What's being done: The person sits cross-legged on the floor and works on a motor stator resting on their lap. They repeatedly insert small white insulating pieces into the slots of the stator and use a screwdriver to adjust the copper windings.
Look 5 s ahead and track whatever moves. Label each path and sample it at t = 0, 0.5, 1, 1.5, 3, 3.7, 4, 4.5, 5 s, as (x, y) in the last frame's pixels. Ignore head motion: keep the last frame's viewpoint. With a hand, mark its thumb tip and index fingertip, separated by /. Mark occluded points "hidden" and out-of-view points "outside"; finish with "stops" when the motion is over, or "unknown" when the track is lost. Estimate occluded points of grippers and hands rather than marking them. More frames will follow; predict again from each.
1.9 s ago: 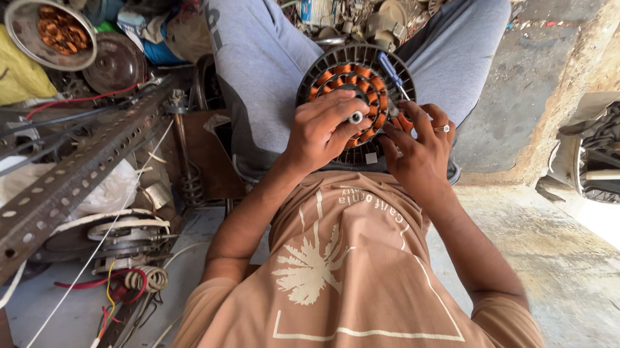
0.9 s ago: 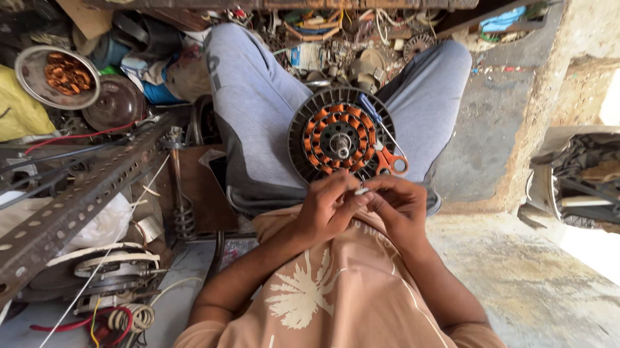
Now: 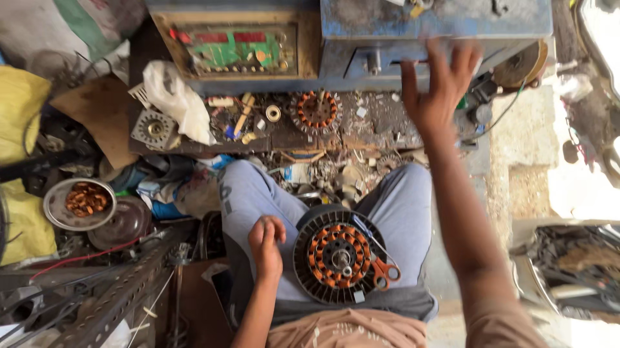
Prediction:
copper-wound motor stator: (339, 255) (339, 255) (340, 222) stops
orange-handled scissors: (378, 265) (378, 265) (378, 265) (378, 265) (378, 265) (378, 265) (374, 237) (398, 269) (372, 292)
small yellowish insulating sleeve: hidden hidden hidden hidden (356, 261) (318, 261) (333, 258) (357, 262) (358, 263)
left hand: (268, 219)/(280, 227) (286, 208)/(288, 217) (348, 256)/(344, 244) (347, 253)/(343, 248) (353, 268)/(349, 264) (312, 262)/(304, 256) (326, 261)/(323, 254) (350, 266)/(347, 258) (351, 264)/(349, 256)
right hand: (408, 63)/(428, 41) (440, 56)/(447, 50) (372, 263)/(374, 261) (361, 252)/(363, 250) (363, 262)/(363, 257) (405, 173)/(397, 176) (380, 260)/(382, 238) (399, 285)/(401, 266) (373, 314)/(369, 283)

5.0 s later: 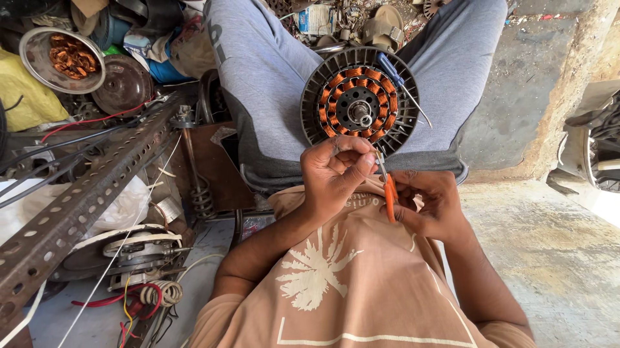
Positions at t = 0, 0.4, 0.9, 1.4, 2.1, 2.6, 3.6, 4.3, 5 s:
copper-wound motor stator: (357, 106) (357, 106) (357, 106) (357, 106) (343, 95) (342, 95) (342, 92) (342, 92) (354, 96)
orange-handled scissors: (388, 185) (388, 184) (414, 119) (385, 104) stops
small yellowish insulating sleeve: (376, 155) (374, 152) (351, 148) (362, 162) (367, 136) hidden hidden hidden hidden
left hand: (367, 156)/(365, 147) (368, 157)/(368, 149) (350, 152)/(338, 140) (356, 160)/(351, 139) (338, 135)/(331, 120) (340, 133)/(339, 121) (341, 125)/(341, 119) (345, 132)/(345, 123) (226, 163)/(221, 157)
right hand: (387, 208)/(386, 175) (388, 209)/(385, 179) (412, 141)/(418, 138) (372, 166)/(374, 158) (373, 139)/(377, 136) (362, 136)/(361, 131) (360, 130)/(364, 127) (361, 135)/(370, 135) (369, 133)/(378, 137)

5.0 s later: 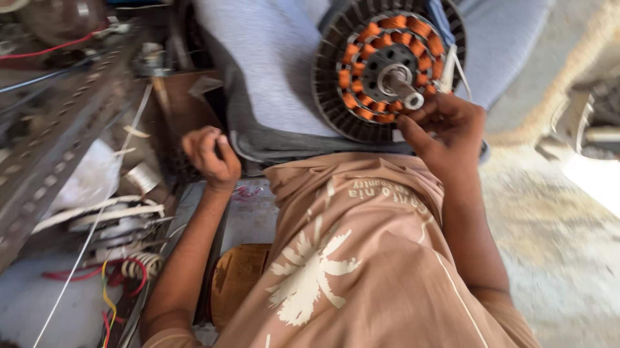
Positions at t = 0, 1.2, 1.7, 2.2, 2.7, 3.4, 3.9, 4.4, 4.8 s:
copper-wound motor stator: (390, 70) (397, 62) (398, 64) (389, 78) (383, 72) (374, 76) (371, 79) (373, 79) (374, 73)
left hand: (224, 135)/(219, 128) (239, 150)/(234, 139) (233, 135)/(226, 129) (380, 125)/(372, 112) (381, 124)/(381, 121) (371, 111)/(370, 105) (366, 122)/(363, 115) (368, 117)/(358, 100) (371, 106)/(364, 95)
right hand: (403, 117)/(412, 123) (407, 108)/(416, 109) (407, 112)/(415, 112) (401, 123)/(415, 121) (398, 122)/(414, 126) (443, 120)/(452, 118) (399, 115)/(398, 110) (401, 100)/(406, 77) (406, 104)/(409, 93)

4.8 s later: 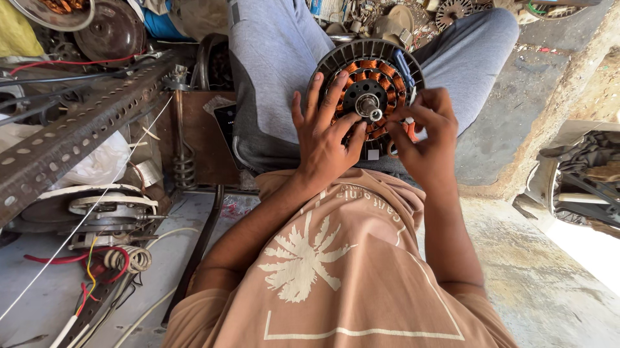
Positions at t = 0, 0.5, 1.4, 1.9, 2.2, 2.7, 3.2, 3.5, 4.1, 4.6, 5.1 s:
left hand: (362, 127)/(357, 118) (354, 129)/(348, 128) (361, 128)/(360, 121) (376, 127)/(377, 122) (359, 119)/(359, 117) (361, 148)/(354, 131) (366, 138)/(366, 134) (354, 137)/(349, 128) (366, 132)/(365, 129) (346, 116)/(346, 89) (322, 85)/(322, 65)
right hand: (391, 126)/(393, 116) (396, 137)/(403, 128) (382, 137)/(387, 123) (387, 132)/(393, 124) (389, 132)/(392, 126) (381, 136)/(388, 123) (395, 118)/(398, 105) (386, 119)/(390, 110) (398, 130)/(404, 124) (390, 138)/(374, 130) (418, 109)/(418, 98)

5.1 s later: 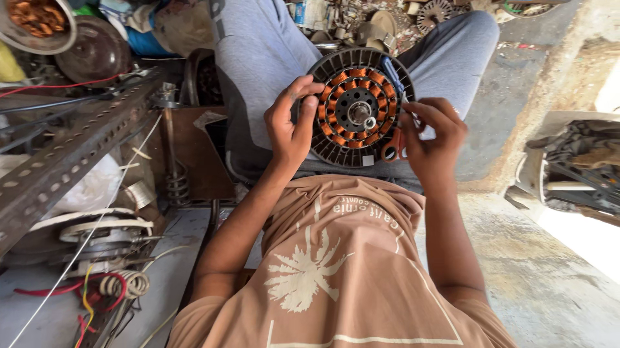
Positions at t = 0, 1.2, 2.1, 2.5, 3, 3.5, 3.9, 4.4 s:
copper-wound motor stator: (356, 107) (356, 100) (354, 100) (353, 99) (358, 94) (360, 102) (355, 101) (355, 97)
blue-handled screwdriver: (399, 89) (399, 89) (399, 89) (390, 78) (469, 98) (430, 89) (417, 104) (429, 124)
left hand: (312, 97)/(310, 77) (319, 95)/(322, 81) (364, 130)/(360, 104) (364, 121)/(367, 103) (376, 135)/(368, 101) (377, 136)/(354, 119) (378, 131)/(356, 119) (373, 131)/(361, 101)
right hand: (409, 114)/(408, 103) (396, 109)/(395, 101) (417, 106)/(417, 94) (397, 83)/(396, 72) (460, 93)/(470, 83) (420, 89)/(428, 84) (406, 102)/(416, 95) (417, 119)/(429, 111)

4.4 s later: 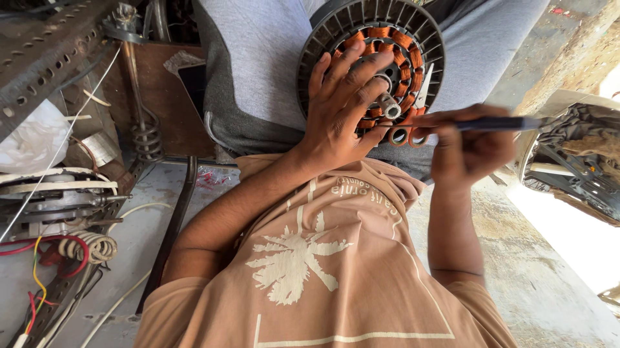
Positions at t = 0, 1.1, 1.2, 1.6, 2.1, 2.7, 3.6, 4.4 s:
copper-wound motor stator: (377, 75) (394, 81) (395, 79) (393, 79) (393, 77) (398, 80) stops
blue-handled screwdriver: (459, 125) (499, 137) (507, 132) (496, 90) (462, 83) (455, 182) (457, 169) (455, 166)
left hand: (390, 119)/(385, 84) (400, 133)/(406, 86) (400, 132)/(412, 87) (404, 130)/(406, 82) (401, 126)/(408, 83) (392, 135)/(417, 80) (398, 128)/(416, 80) (397, 131)/(415, 83)
right hand: (448, 119)/(465, 110) (483, 125)/(503, 119) (496, 122)/(514, 117) (485, 87)/(495, 83) (449, 85)/(463, 78) (449, 174)/(470, 175) (451, 160)/(468, 158) (452, 157)/(469, 160)

